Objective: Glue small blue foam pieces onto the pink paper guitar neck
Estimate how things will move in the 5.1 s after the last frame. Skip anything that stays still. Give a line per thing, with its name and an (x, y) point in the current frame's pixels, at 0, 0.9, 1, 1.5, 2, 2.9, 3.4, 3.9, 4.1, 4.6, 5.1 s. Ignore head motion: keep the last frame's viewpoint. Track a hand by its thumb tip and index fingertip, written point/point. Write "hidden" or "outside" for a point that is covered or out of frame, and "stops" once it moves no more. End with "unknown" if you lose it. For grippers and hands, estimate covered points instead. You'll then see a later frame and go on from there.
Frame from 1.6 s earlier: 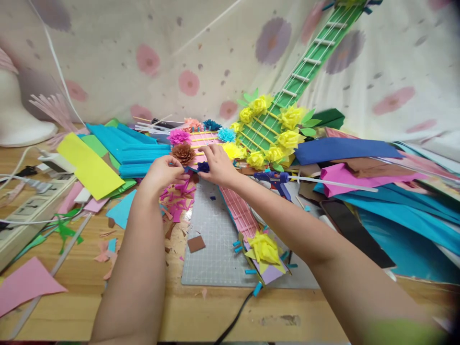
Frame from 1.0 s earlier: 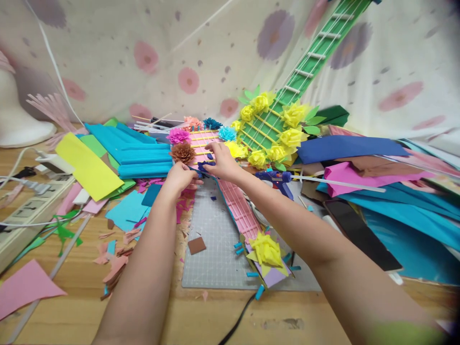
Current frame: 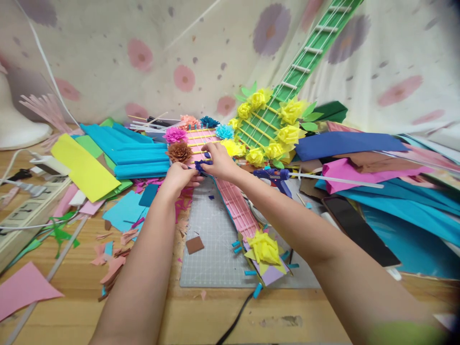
small blue foam petal: hidden hidden hidden hidden hidden (225, 163) (228, 173) (230, 176) (230, 177) (235, 178) (235, 168)
left hand: (201, 172)/(191, 169) (194, 164)/(195, 165) (194, 163)/(195, 165) (184, 154)/(179, 151) (218, 175)/(221, 170) (226, 170)/(225, 162) (229, 178)/(228, 166) (230, 179)/(228, 166) (231, 179)/(229, 166) (234, 181)/(235, 167) (237, 170)/(231, 168)
right hand: (204, 164)/(201, 153) (221, 163)/(220, 153) (229, 167)/(227, 158) (272, 198)/(274, 199) (270, 187)/(272, 180) (270, 176)/(273, 179) (265, 185)/(267, 190) (261, 187)/(263, 190) (261, 186)/(264, 190) (264, 182)/(270, 191) (265, 181)/(269, 180)

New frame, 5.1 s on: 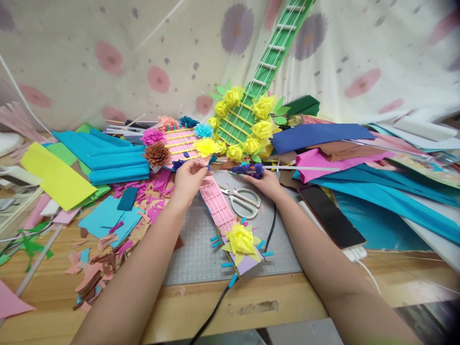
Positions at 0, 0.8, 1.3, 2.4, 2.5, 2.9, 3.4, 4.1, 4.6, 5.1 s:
small blue foam petal: (208, 166) (201, 159) (201, 155) (188, 162) (188, 162) (186, 163) stops
left hand: (211, 168)/(205, 167) (200, 162)/(198, 161) (197, 161)/(195, 157) (182, 165)/(177, 149) (181, 165)/(177, 149) (181, 165)/(178, 150) (180, 165)/(176, 152) stops
right hand: (243, 176)/(249, 175) (199, 162)/(205, 160) (202, 158)/(206, 158) (194, 162)/(189, 150) (193, 161)/(187, 149) (192, 161)/(186, 151) (188, 162)/(182, 152) (189, 164)/(181, 154) (188, 165)/(183, 151) (185, 167)/(189, 154)

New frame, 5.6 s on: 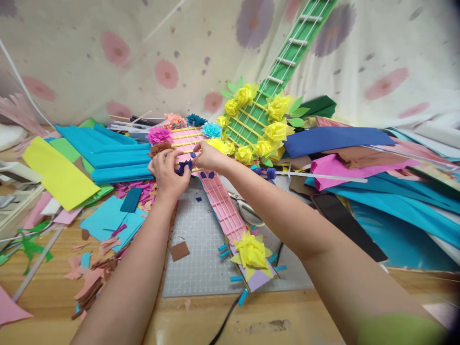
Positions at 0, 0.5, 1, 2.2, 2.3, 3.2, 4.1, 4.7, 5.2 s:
dark blue hot glue gun: (264, 172) (264, 172) (264, 172) (264, 172) (264, 172) (256, 173) (242, 183) stops
left hand: (187, 166)/(183, 154) (186, 160)/(185, 149) (202, 173)/(201, 169) (205, 172)/(204, 172) (207, 175)/(204, 172) (209, 179)/(201, 179) (208, 178)/(205, 177) stops
right hand: (194, 167)/(193, 152) (223, 174)/(223, 168) (244, 183)/(242, 186) (265, 203)/(274, 208) (270, 201)/(285, 203) (247, 185)/(246, 183) (235, 193)/(234, 187) stops

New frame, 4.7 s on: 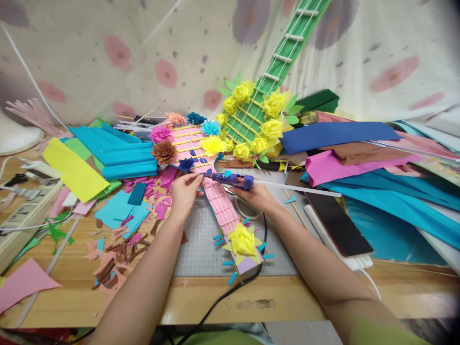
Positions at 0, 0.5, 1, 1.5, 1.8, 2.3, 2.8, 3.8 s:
dark blue hot glue gun: (234, 180) (236, 179) (256, 174) stops
small blue foam petal: (203, 175) (205, 175) (193, 167) (181, 164) (178, 164) (175, 167) (164, 166) (188, 164)
left hand: (205, 175)/(204, 174) (207, 176)/(205, 175) (194, 169)/(191, 166) (181, 165)/(179, 165) (178, 166)/(176, 165) (176, 167)/(174, 166) (165, 167)/(162, 168) (184, 169)/(182, 168)
right hand: (229, 189)/(229, 183) (230, 188)/(230, 183) (249, 180)/(253, 179) (331, 213)/(323, 198) (332, 214)/(319, 201) (265, 195)/(256, 196) (224, 177)/(215, 177) (192, 164)/(196, 165)

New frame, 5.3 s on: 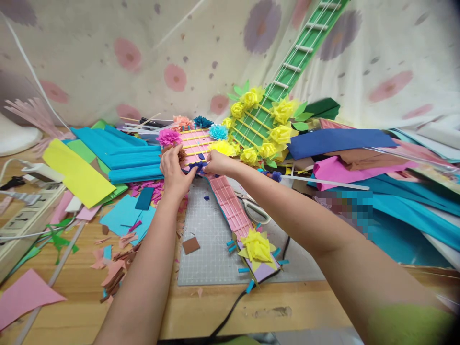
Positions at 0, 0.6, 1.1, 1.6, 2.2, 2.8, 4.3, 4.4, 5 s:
left hand: (195, 167)/(183, 145) (195, 168)/(183, 146) (199, 172)/(186, 146) (198, 172)/(186, 147) (196, 173)/(185, 148) (194, 173)/(190, 152) (227, 179)/(216, 171) (226, 180)/(214, 170) (221, 178)/(212, 171)
right hand: (202, 174)/(204, 165) (201, 174)/(205, 172) (203, 167)/(206, 168) (203, 167)/(206, 162) (205, 164)/(209, 155) (223, 162)/(228, 154) (227, 172)/(229, 168) (228, 172)/(230, 167) (223, 178)/(229, 172)

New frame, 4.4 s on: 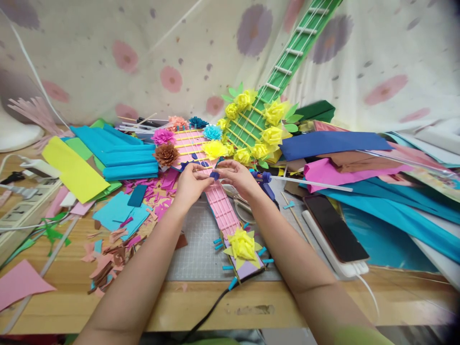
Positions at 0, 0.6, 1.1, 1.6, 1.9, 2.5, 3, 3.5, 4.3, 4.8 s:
left hand: (215, 180)/(205, 170) (211, 177)/(203, 171) (207, 180)/(203, 170) (206, 181)/(207, 170) (209, 180)/(207, 170) (216, 173)/(202, 169) (206, 169)/(193, 165) (211, 170)/(200, 165) stops
right hand: (216, 172)/(220, 167) (214, 177)/(220, 172) (212, 177)/(218, 172) (215, 178)/(217, 171) (219, 172)/(222, 168) (215, 172)/(217, 169) (226, 172)/(229, 173) (220, 182)/(222, 179) (221, 184)/(222, 175) (268, 201)/(271, 204)

